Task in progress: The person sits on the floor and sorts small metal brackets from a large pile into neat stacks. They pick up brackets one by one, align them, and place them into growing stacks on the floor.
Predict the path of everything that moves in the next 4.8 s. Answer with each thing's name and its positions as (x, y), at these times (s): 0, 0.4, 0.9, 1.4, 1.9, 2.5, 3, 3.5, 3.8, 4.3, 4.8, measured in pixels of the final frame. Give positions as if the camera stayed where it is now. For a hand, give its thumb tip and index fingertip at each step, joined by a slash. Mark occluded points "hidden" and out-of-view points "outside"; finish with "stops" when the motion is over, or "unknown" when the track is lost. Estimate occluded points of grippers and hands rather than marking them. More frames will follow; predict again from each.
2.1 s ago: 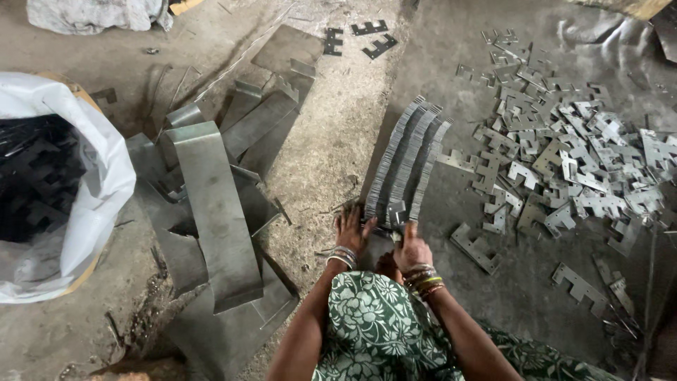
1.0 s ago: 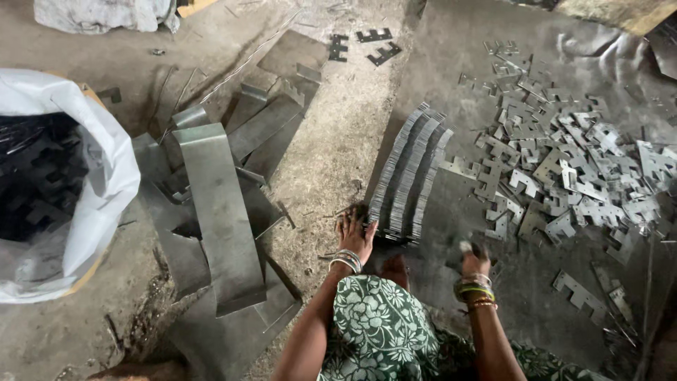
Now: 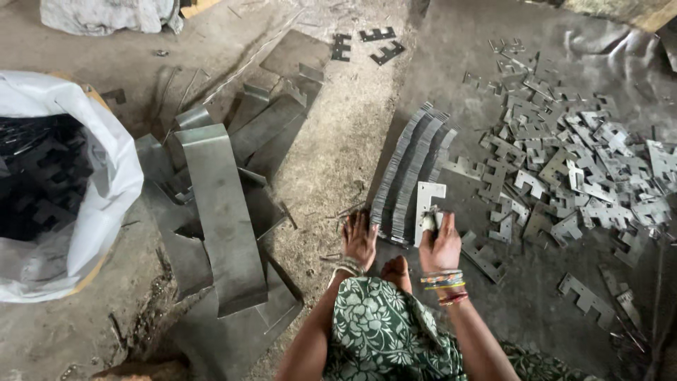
long bent metal strip with greenish lip: (223, 219) (223, 219) (223, 219) (223, 219) (223, 219) (223, 219) (223, 219) (225, 204) (220, 186) (170, 187) (205, 182)
shiny E-shaped metal plate: (427, 212) (407, 208) (379, 211) hidden hidden hidden hidden hidden hidden hidden hidden
small bunch of E-shaped metal plates: (483, 257) (483, 257) (483, 257) (467, 244) (466, 258) (463, 280) (442, 274) (459, 266) stops
small pale magnet block: (429, 222) (410, 219) (380, 225) (473, 256) hidden hidden hidden hidden hidden hidden hidden
left hand: (376, 224)/(362, 210) (364, 225)/(358, 212) (369, 231)/(365, 213) (379, 231)/(367, 214) (369, 229)/(361, 211) (353, 232)/(346, 218) (282, 288)/(272, 275) (255, 286)/(261, 278) (248, 256)/(255, 242) (178, 224)/(165, 217) (215, 228)/(217, 210)
right hand: (422, 233)/(435, 217) (405, 227)/(413, 211) (388, 231)/(395, 227) (471, 257)/(475, 242) (469, 269)/(482, 237) (465, 278)/(473, 264) (452, 279)/(461, 267) (458, 272)/(470, 262) (458, 272)/(467, 259) (459, 275)/(471, 263) (461, 279)/(474, 268)

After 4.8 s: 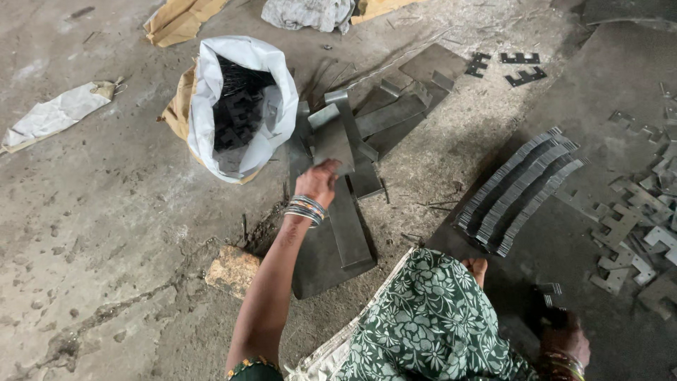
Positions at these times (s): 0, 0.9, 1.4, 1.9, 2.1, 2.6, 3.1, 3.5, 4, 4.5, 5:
long bent metal strip with greenish lip: (333, 146) (346, 160) stops
long dark bent metal strip: (407, 122) (407, 122) (407, 122) (407, 122) (407, 122) (407, 122) (411, 118) (469, 104) (523, 183) (514, 190) (514, 190)
small bunch of E-shaped metal plates: (547, 302) (548, 301) (548, 299) (548, 299) (547, 296) (546, 292) (541, 287) (541, 285) (535, 273) (522, 166) (565, 132)
small pale magnet block: hidden hidden hidden hidden hidden hidden hidden hidden hidden (516, 191) (553, 167)
left hand: (332, 178)/(338, 165) (363, 262)/(369, 255) (376, 254)/(379, 248) (387, 250)/(375, 249) (385, 250)/(376, 247) (392, 222)/(382, 208) (383, 154)/(389, 149) (461, 153)/(463, 143) (466, 235)/(479, 237) (468, 258)/(470, 247) (467, 260)/(473, 247)
right hand: (541, 318)/(560, 315) (541, 318)/(561, 313) (541, 317)/(561, 313) (540, 315)/(560, 311) (539, 312)/(560, 307) (533, 313)/(555, 306) (527, 310)/(549, 305) (526, 309)/(553, 306) (527, 294)/(545, 289) (526, 193)/(524, 175) (556, 171)/(589, 153)

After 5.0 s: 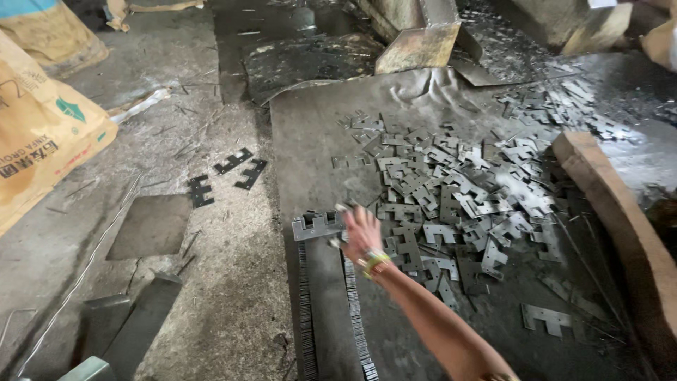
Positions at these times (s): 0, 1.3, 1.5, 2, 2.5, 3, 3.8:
long bent wire loop: (598, 275) (625, 277) (581, 273) (484, 264) (434, 216) (423, 218) (473, 301)
left hand: (357, 380)/(349, 358) (408, 314)/(405, 308) (410, 315)/(407, 310) (414, 312)/(411, 308) (408, 309)/(406, 306) (406, 306)/(404, 302) (347, 305)/(349, 299)
right hand: (341, 244)/(348, 213) (612, 330)/(626, 321) (560, 281)/(573, 261) (488, 342)/(494, 316) (433, 257)/(444, 235) (434, 250)/(437, 229) (539, 340)/(529, 314)

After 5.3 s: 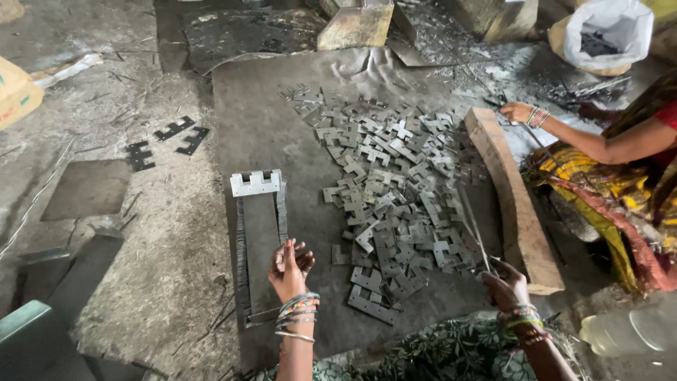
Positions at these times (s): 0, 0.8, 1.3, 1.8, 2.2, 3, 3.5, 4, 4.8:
long bent wire loop: (475, 231) (451, 217) (453, 241) (480, 248) (469, 295) (486, 284) (514, 299) (493, 222) (478, 233)
left hand: (290, 242)/(291, 240) (302, 237)/(305, 237) (297, 238)/(301, 238) (303, 238)/(305, 239) (304, 242)/(307, 244) (306, 243)/(308, 244) (312, 244)/(313, 247) (345, 254)/(346, 254) (360, 263)/(373, 274)
right hand: (483, 274)/(489, 259) (439, 262)/(449, 243) (463, 283)/(469, 259) (494, 301)/(499, 281) (508, 357)/(498, 322) (557, 362)/(545, 332) (557, 349)/(548, 323) (509, 281)/(514, 257) (414, 285)/(410, 266)

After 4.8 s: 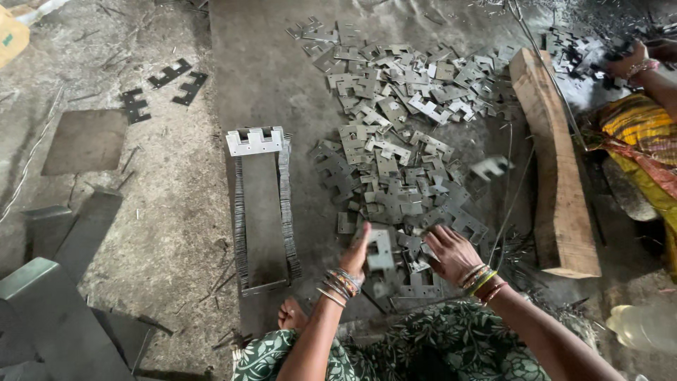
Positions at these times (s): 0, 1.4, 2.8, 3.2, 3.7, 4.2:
stack of E-shaped metal plates: (381, 259) (368, 250) (371, 248) (369, 249) (383, 241) (375, 251)
small pale magnet block: hidden hidden (403, 253) (411, 239) (408, 243) (452, 234)
left hand: (369, 228)/(382, 239) (375, 239)/(367, 226) (385, 250)/(357, 229) (383, 249)/(362, 230) (396, 256)/(381, 233) (358, 229)/(369, 228)
right hand: (426, 256)/(424, 235) (426, 253)/(407, 235) (406, 251)/(407, 228) (413, 240)/(411, 229) (409, 245)/(403, 238) (452, 239)/(456, 230)

